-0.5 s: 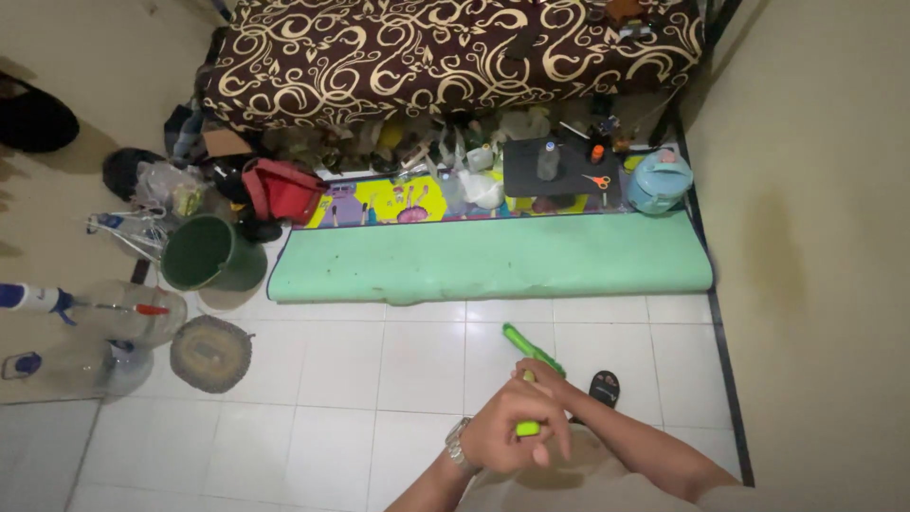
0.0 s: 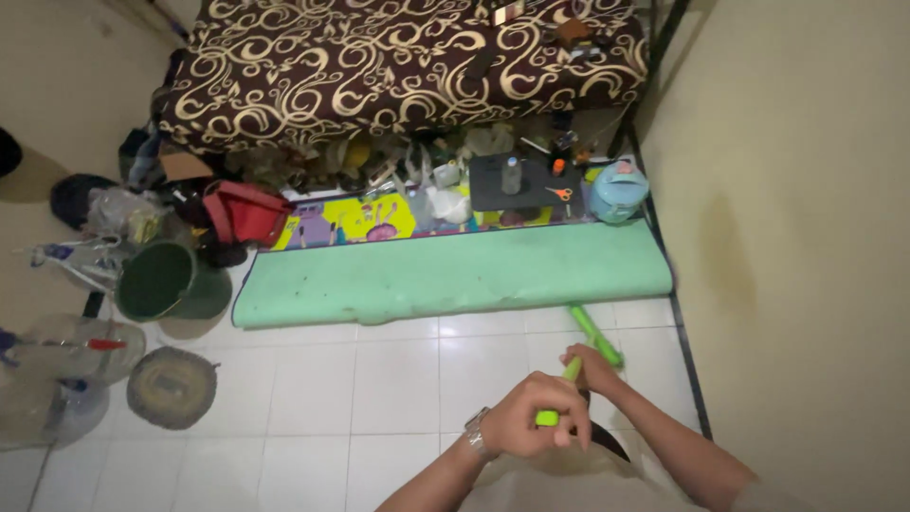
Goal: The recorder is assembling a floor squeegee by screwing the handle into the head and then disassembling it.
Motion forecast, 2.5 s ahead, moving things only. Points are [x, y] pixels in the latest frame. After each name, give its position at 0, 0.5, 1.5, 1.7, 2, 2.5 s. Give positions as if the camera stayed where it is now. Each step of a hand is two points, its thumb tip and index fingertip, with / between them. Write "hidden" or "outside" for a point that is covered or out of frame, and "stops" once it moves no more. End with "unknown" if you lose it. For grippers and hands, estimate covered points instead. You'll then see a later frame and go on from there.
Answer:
green floor squeegee with handle: [580, 358] [682, 339] [541, 381] [509, 407] [490, 436] [627, 378]
left hand: [574, 444]/[578, 441] [745, 391]/[724, 399] [586, 468]/[576, 461] outside/[547, 507] outside [680, 493]/[714, 423]
right hand: [560, 361]/[570, 365] [639, 339]/[647, 346] [521, 376]/[527, 388] [505, 413]/[500, 406] outside/[486, 455] [613, 379]/[610, 371]

